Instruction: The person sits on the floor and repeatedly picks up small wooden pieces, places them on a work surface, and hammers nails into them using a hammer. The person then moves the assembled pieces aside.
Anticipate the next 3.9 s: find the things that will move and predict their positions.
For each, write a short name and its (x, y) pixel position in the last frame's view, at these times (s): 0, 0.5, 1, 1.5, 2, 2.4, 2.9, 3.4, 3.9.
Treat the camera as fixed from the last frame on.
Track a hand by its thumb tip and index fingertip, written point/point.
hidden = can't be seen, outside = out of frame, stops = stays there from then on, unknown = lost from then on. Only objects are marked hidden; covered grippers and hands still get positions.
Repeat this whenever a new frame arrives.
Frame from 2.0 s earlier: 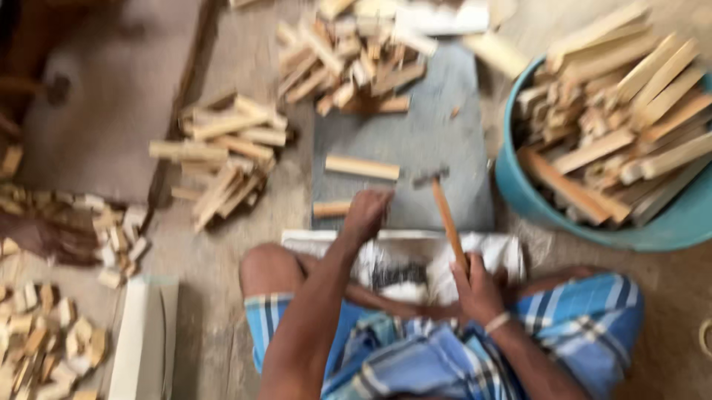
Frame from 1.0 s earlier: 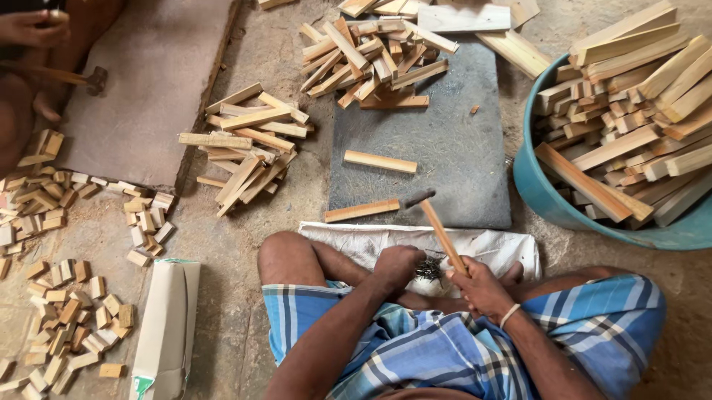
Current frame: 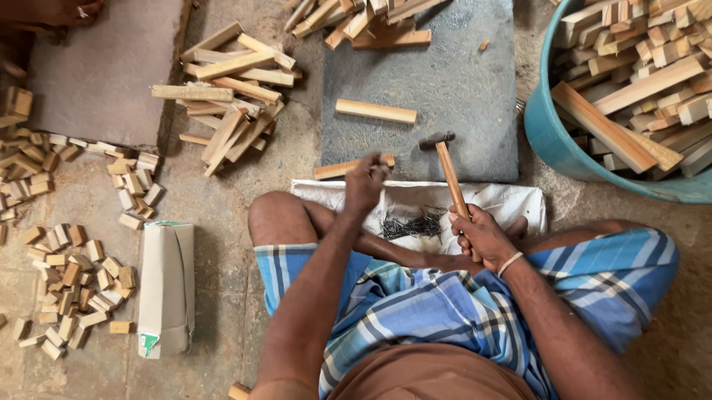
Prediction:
left hand: (383, 167)/(381, 154) (389, 159)/(386, 149) (415, 138)/(411, 128) (428, 232)/(436, 228) (421, 218)/(431, 209) (380, 162)/(378, 151) (383, 174)/(386, 167) (425, 229)/(439, 219) (411, 218)/(434, 203)

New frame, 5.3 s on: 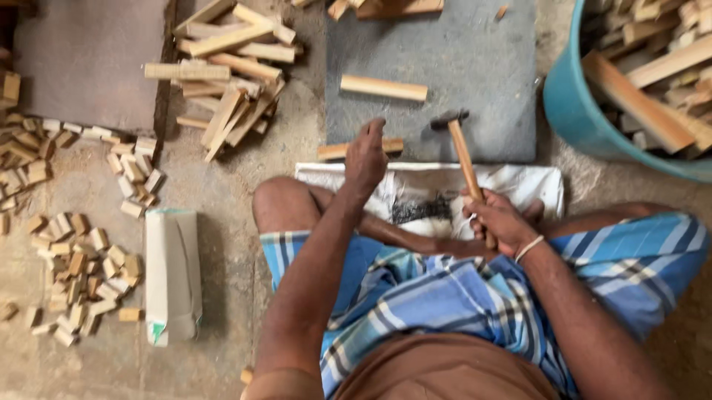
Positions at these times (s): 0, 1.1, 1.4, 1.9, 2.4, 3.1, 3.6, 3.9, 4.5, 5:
hammer with wooden handle: (465, 161) (524, 167) (463, 156) (488, 174) (485, 174) (466, 151) (458, 159) (468, 158) (471, 166) (459, 157)
orange-brown wooden stick: (359, 149) (360, 151) (359, 151) (202, 77) stops
pale wooden stick with orange edge: (384, 88) (384, 88) (384, 88) (384, 88) (410, 98) (369, 138) stops
left hand: (375, 140)/(382, 123) (397, 149)/(393, 124) (401, 150)/(401, 129) (339, 101)/(335, 71) (394, 108)/(404, 116) (446, 201)/(449, 198) (443, 194)/(441, 184) (423, 181)/(426, 169) (395, 135)/(390, 117) (412, 142)/(406, 123)
right hand: (467, 201)/(461, 195) (499, 215)/(509, 194) (481, 206)/(484, 196) (486, 211)/(484, 205) (483, 207)/(479, 200) (457, 177)/(459, 174) (457, 188)/(457, 188) (463, 191)/(464, 194) (468, 201)/(465, 203) (471, 203)/(482, 185)

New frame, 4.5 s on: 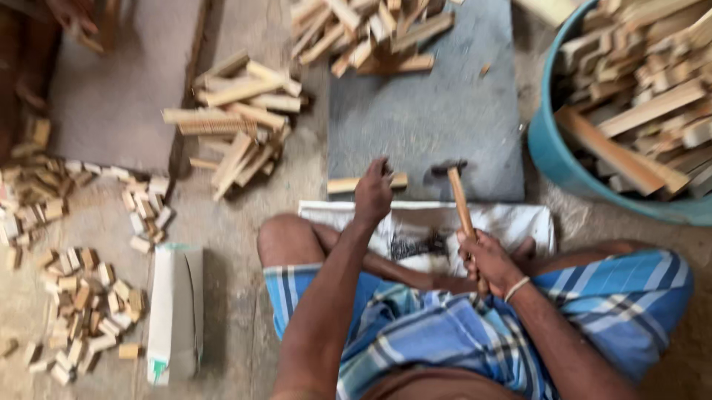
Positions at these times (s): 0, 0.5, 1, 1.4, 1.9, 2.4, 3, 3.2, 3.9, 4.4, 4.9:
hammer with wooden handle: (462, 206) (448, 197) (498, 200) (469, 189) (474, 198) (459, 202) (463, 200) (464, 203) (443, 195) (451, 197) (480, 238)
pale wooden stick with orange edge: (366, 183) (365, 185) (366, 184) (368, 184) (382, 173) (369, 178) (369, 178) (369, 178) (368, 184) (370, 183) (235, 139)
left hand: (390, 177)/(385, 161) (406, 183)/(400, 166) (407, 190)/(398, 162) (405, 191)/(402, 164) (363, 177)/(338, 169) (429, 237)/(433, 232) (413, 215)/(422, 203) (398, 190)/(403, 178) (411, 178)/(408, 163) (408, 185)/(392, 150) (304, 168)/(290, 140)
right hand: (460, 239)/(458, 241) (462, 241)/(472, 224) (488, 244)/(498, 224) (477, 237)/(486, 235) (468, 228)/(473, 237) (459, 233)/(462, 239) (458, 233)/(464, 242) (463, 236)/(465, 243) (461, 237)/(474, 223) (465, 237)/(476, 230) (563, 210)/(584, 179)

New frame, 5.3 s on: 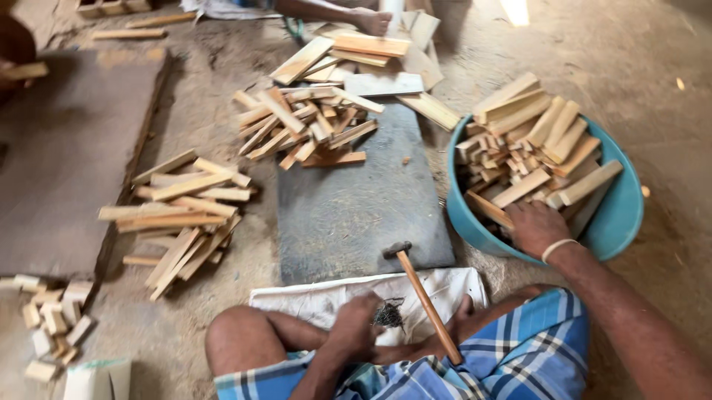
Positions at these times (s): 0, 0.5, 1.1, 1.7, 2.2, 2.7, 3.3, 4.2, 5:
hammer with wooden handle: (424, 299) (424, 299) (424, 299) (418, 294) (414, 290) (399, 266) (429, 269) (417, 274) (404, 274)
orange wooden stick: (496, 213) (396, 221) (336, 233) (326, 258) (319, 259) (316, 262) (317, 260) (330, 258) (320, 262)
pale yellow wooden stick: (462, 231) (388, 231) (372, 213) stops
left hand: (380, 333)/(379, 304) (385, 314)/(389, 304) (409, 318)/(407, 315) (392, 311)/(394, 310) (335, 264)/(338, 255) (354, 258)/(350, 243) (353, 265)/(344, 240) (311, 260)/(292, 250) (375, 310)/(371, 295)
right hand: (510, 228)/(512, 212) (407, 237)/(409, 217) (355, 242)/(351, 234) (370, 262)/(370, 245) (422, 321)/(420, 310) (412, 310)/(417, 303) (425, 306)/(430, 290) (418, 303)/(422, 311) (409, 304)/(411, 313)

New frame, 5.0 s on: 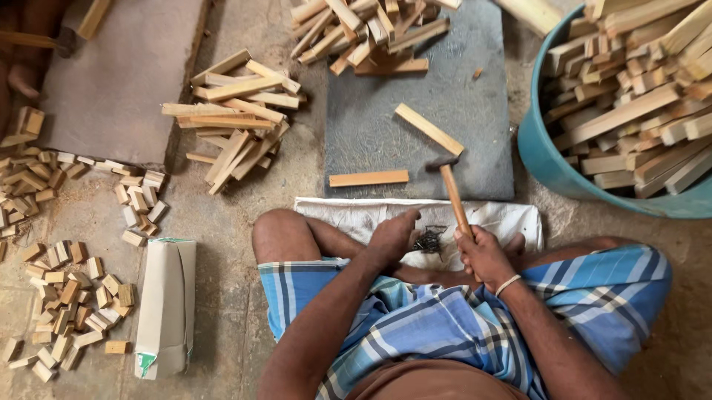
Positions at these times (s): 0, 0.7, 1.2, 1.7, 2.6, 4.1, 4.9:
hammer with wooden handle: (455, 201) (459, 206) (439, 205) (438, 203) (481, 238) (458, 210) (456, 204)
orange wooden stick: (368, 178) (364, 184) (365, 183) (367, 182) (233, 131) stops
pale yellow wooden stick: (429, 129) (429, 129) (429, 129) (429, 129) (443, 128) (366, 170) (366, 170)
left hand: (418, 233)/(417, 218) (399, 179)/(400, 162) (402, 181)/(399, 166) (392, 176)/(386, 153) (425, 255)/(427, 253) (392, 206)/(380, 186) (409, 239)/(409, 228)
right hand: (455, 232)/(456, 241) (457, 238)/(454, 241) (456, 245)/(469, 233) (458, 246)/(472, 241) (476, 147)/(468, 149) (458, 241)/(460, 233) (456, 238)/(457, 224)

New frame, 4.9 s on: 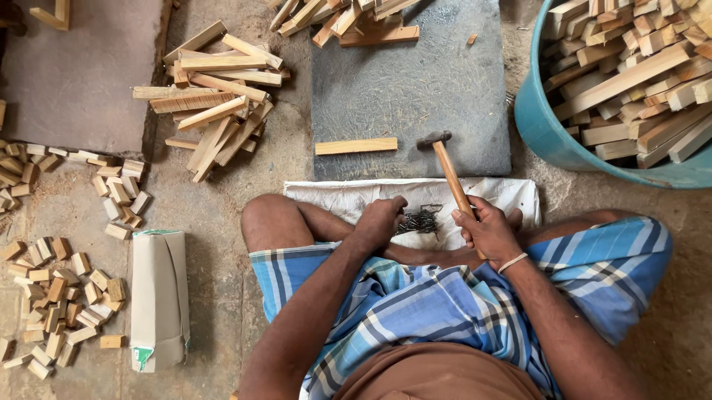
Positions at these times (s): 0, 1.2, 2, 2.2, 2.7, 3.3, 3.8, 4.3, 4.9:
hammer with wooden handle: (452, 180) (443, 166) (429, 168) (460, 175) (468, 177) (462, 163) (442, 175) (446, 178) (437, 167)
pale yellow wooden stick: (356, 146) (352, 149) (356, 146) (352, 147) (372, 147) (364, 150) (364, 150) (358, 155) (358, 156)
left hand: (404, 218)/(404, 207) (395, 150)/(390, 132) (377, 150)/(375, 117) (392, 155)/(402, 137) (346, 164)/(326, 148) (403, 212)/(410, 201) (405, 208)/(405, 199) (385, 145)/(382, 129) (389, 150)/(386, 138)
right hand: (452, 215)/(453, 200) (452, 210)/(463, 194) (449, 210)/(459, 202) (463, 222)/(470, 223) (461, 216)/(461, 207) (457, 192)/(459, 201) (442, 205)/(444, 213) (442, 209)/(441, 212) (451, 210)/(461, 198)

